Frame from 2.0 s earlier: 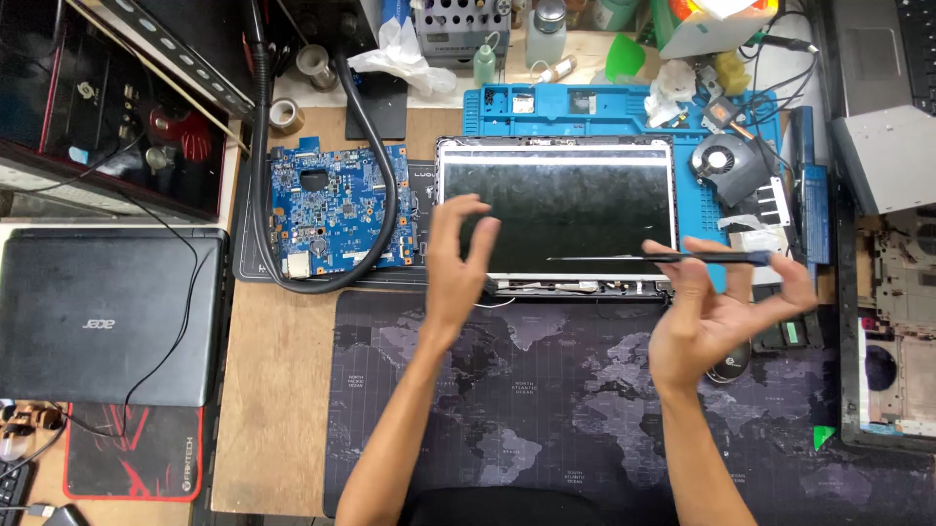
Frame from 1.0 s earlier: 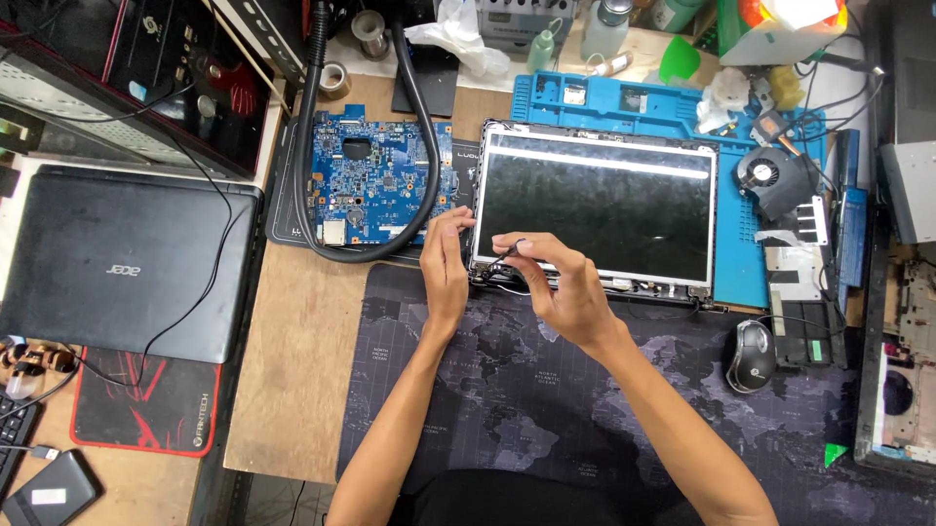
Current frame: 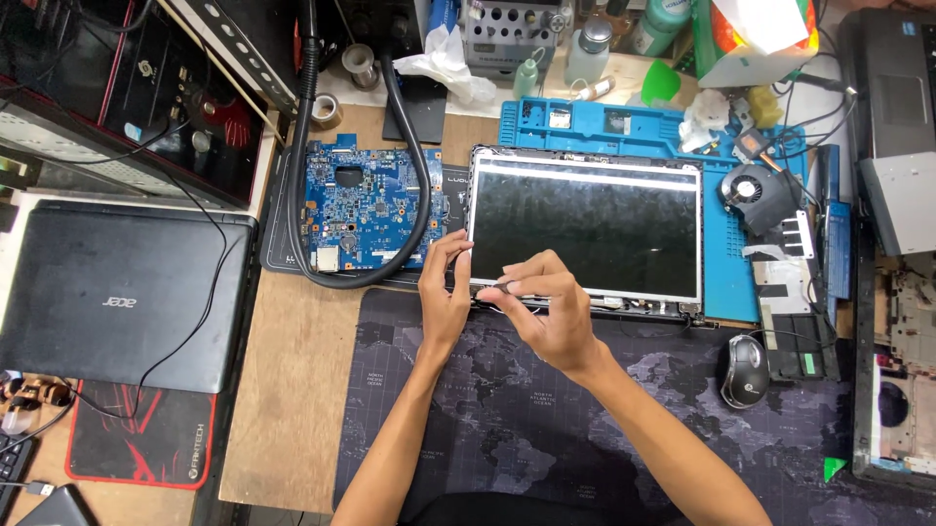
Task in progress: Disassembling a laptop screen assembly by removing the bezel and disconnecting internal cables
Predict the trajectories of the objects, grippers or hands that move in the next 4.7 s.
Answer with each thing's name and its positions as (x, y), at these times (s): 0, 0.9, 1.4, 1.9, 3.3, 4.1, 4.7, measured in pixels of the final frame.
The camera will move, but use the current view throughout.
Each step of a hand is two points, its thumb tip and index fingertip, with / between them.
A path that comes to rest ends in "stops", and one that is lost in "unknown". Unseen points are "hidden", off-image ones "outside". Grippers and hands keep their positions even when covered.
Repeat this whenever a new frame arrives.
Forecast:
black precision screwdriver: (497, 286) (491, 285) (618, 257) (625, 273) (633, 275) (644, 269) (653, 271)
left hand: (465, 253)/(474, 246) (466, 253)/(477, 248) (468, 251)/(483, 250) (531, 157)/(527, 156) (571, 227)/(569, 228) (556, 281)/(576, 278) (567, 283)/(587, 277)
right hand: (485, 292)/(512, 285) (496, 292)/(498, 285) (618, 253)/(674, 230) (640, 261)/(683, 236) (669, 267)/(710, 255) (686, 266)/(730, 262) (679, 266)/(724, 264)

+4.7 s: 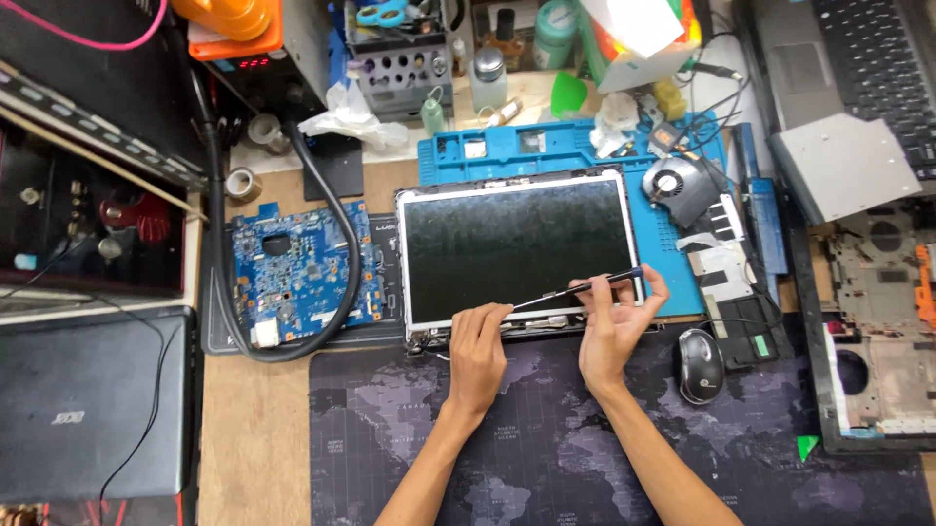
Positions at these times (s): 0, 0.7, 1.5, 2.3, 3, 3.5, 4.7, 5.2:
black precision screwdriver: (579, 288) (584, 290) (725, 177) (666, 127) (657, 125) (646, 122) (653, 126) (656, 126)
left hand: (496, 317)/(513, 308) (494, 322)/(512, 310) (532, 327)/(522, 292) stops
right hand: (602, 279)/(644, 269) (610, 282)/(656, 267) (717, 180)/(789, 163) (671, 128)/(694, 108) (642, 112)/(684, 104) (654, 101)/(670, 94) (669, 99)/(686, 97) (665, 100)/(689, 94)

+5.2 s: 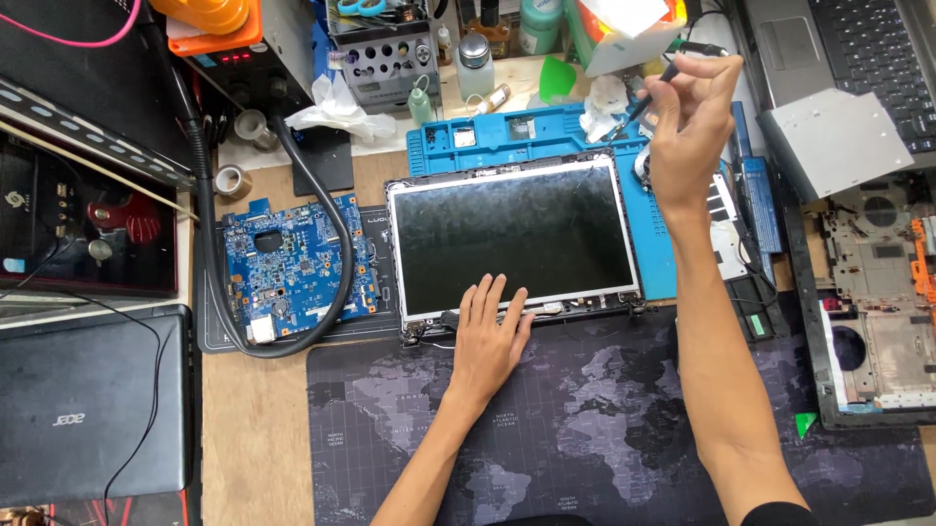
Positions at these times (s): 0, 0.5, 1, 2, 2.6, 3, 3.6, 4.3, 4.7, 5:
black precision screwdriver: (646, 101) (644, 103) (646, 105) (626, 113) (375, 105) (362, 97) (343, 88) stops
laptop screen assembly: (513, 243) (513, 243) (513, 243) (513, 243) (513, 243) (513, 243) (513, 243) (508, 241) (507, 253) (527, 284)
left hand: (530, 313)/(523, 290) (530, 314)/(523, 291) (522, 318)/(524, 308) (409, 254)/(416, 233) (407, 254)/(416, 237) (405, 254)/(415, 235) (400, 259)/(409, 240) (497, 357)/(497, 327) (477, 349)/(469, 338) (485, 362)/(476, 353)
right hand: (656, 74)/(679, 66) (646, 74)/(679, 72) (644, 82)/(678, 82) (635, 97)/(650, 89) (367, 123)/(370, 118) (362, 104)/(340, 78) (482, 213)/(482, 190) (505, 212)/(523, 162) (507, 215)/(533, 172) (559, 237)/(586, 205)

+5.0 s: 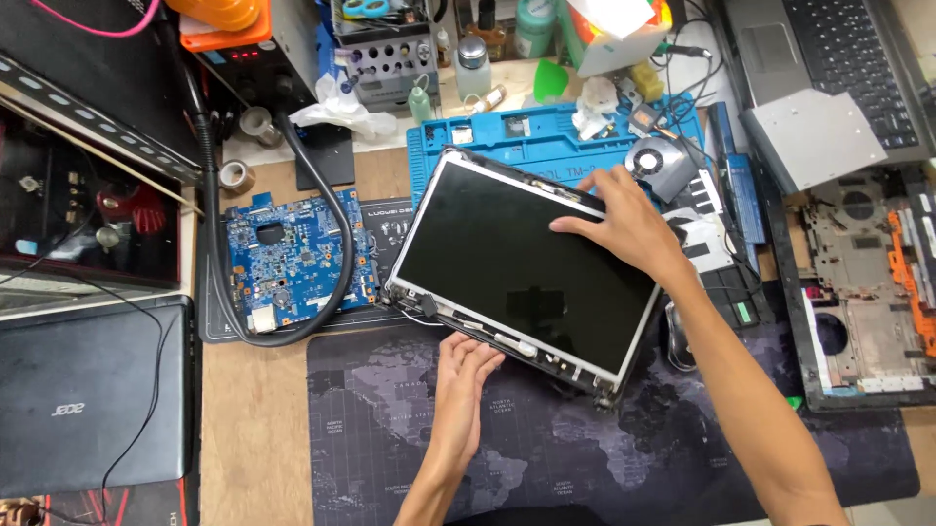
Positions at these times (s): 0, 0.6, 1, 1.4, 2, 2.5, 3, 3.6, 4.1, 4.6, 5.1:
black Acer screen bezel: (867, 282) (867, 282) (867, 282) (867, 282) (877, 294) (933, 311) outside (910, 157) (737, 172) (519, 244) (525, 321)
left hand: (483, 346)/(475, 339) (486, 204)/(472, 196) (527, 198)/(523, 180) (544, 225)/(541, 202) (589, 260)/(586, 227) (590, 261)/(587, 226) (589, 258)/(588, 225) (580, 250)/(584, 232) (510, 251)/(544, 221) (352, 287)/(381, 290) (390, 297)/(382, 282)
right hand: (554, 225)/(580, 196) (570, 356)/(570, 349) (526, 365)/(514, 362) (532, 364)/(516, 363) (768, 254)/(795, 243) (797, 271)/(817, 251) (824, 280)/(850, 260) (876, 299)/(904, 249) (914, 275)/(898, 237) (711, 275)/(815, 267) (632, 282)/(641, 257)

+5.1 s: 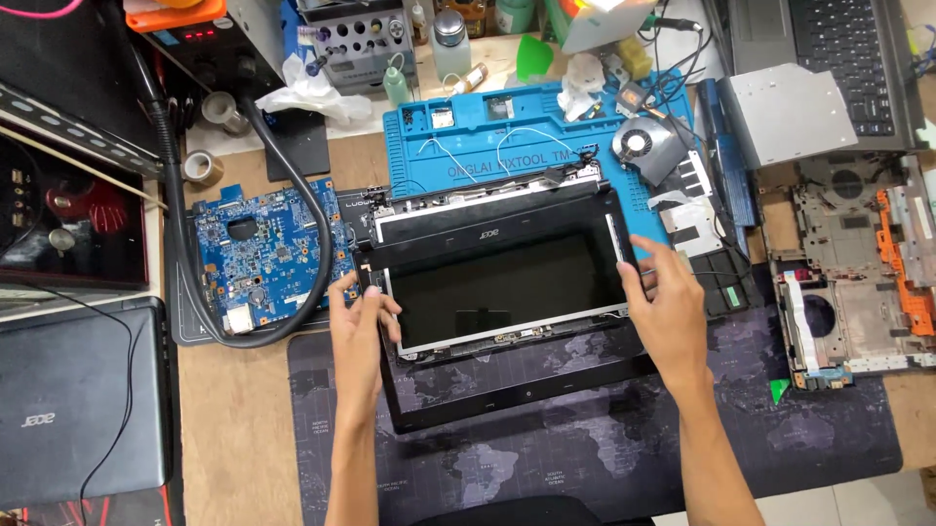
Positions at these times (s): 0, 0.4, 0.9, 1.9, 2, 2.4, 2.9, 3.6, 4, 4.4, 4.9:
black Acer screen bezel: (512, 310) (507, 310) (498, 292) (498, 292) (498, 292) (498, 292) (498, 292) (498, 292) (498, 304) (498, 304) (506, 269)
left hand: (371, 290)/(362, 274) (390, 291)/(356, 266) (493, 245)/(481, 217) (574, 154)/(573, 151) (575, 153)/(571, 149) (580, 155)/(583, 143) (579, 152)/(579, 145) (447, 250)/(433, 227) (377, 284)/(362, 258) (378, 292)/(367, 265) (384, 249)/(379, 222)
right hand: (621, 267)/(630, 241) (606, 269)/(613, 247) (608, 169)/(611, 154) (590, 161)/(591, 141) (590, 161)/(590, 141) (591, 160)/(593, 141) (589, 160)/(592, 144) (590, 160)/(595, 145) (585, 245)/(602, 208) (601, 249)/(605, 220) (611, 207)/(609, 180)

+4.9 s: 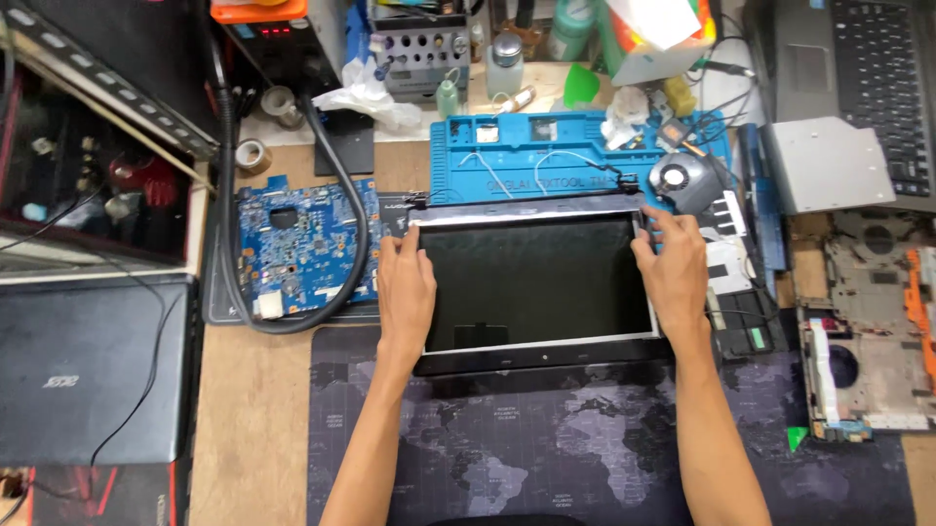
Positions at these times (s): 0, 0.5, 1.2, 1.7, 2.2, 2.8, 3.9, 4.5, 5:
laptop screen assembly: (529, 282) (529, 282) (529, 282) (529, 282) (529, 282) (532, 280) (538, 278) (549, 272) (547, 240)
black Acer screen bezel: (534, 286) (531, 286) (533, 280) (529, 281) (531, 285) (530, 285) (538, 279) (546, 274) (545, 244)
left hand: (419, 254)/(416, 228) (416, 257)/(414, 230) (420, 256)/(416, 229) (429, 210)/(418, 194) (425, 212)/(416, 211) (423, 212)/(414, 207) (508, 367)/(517, 343) (502, 344)/(522, 319) (512, 269)/(509, 250)
right hand: (644, 237)/(644, 210) (642, 232)/(638, 205) (634, 228)/(633, 205) (620, 228)/(629, 210) (625, 192)/(641, 167) (618, 186)/(616, 177) (534, 353)/(527, 338) (556, 324)/(537, 319) (545, 260)/(541, 260)

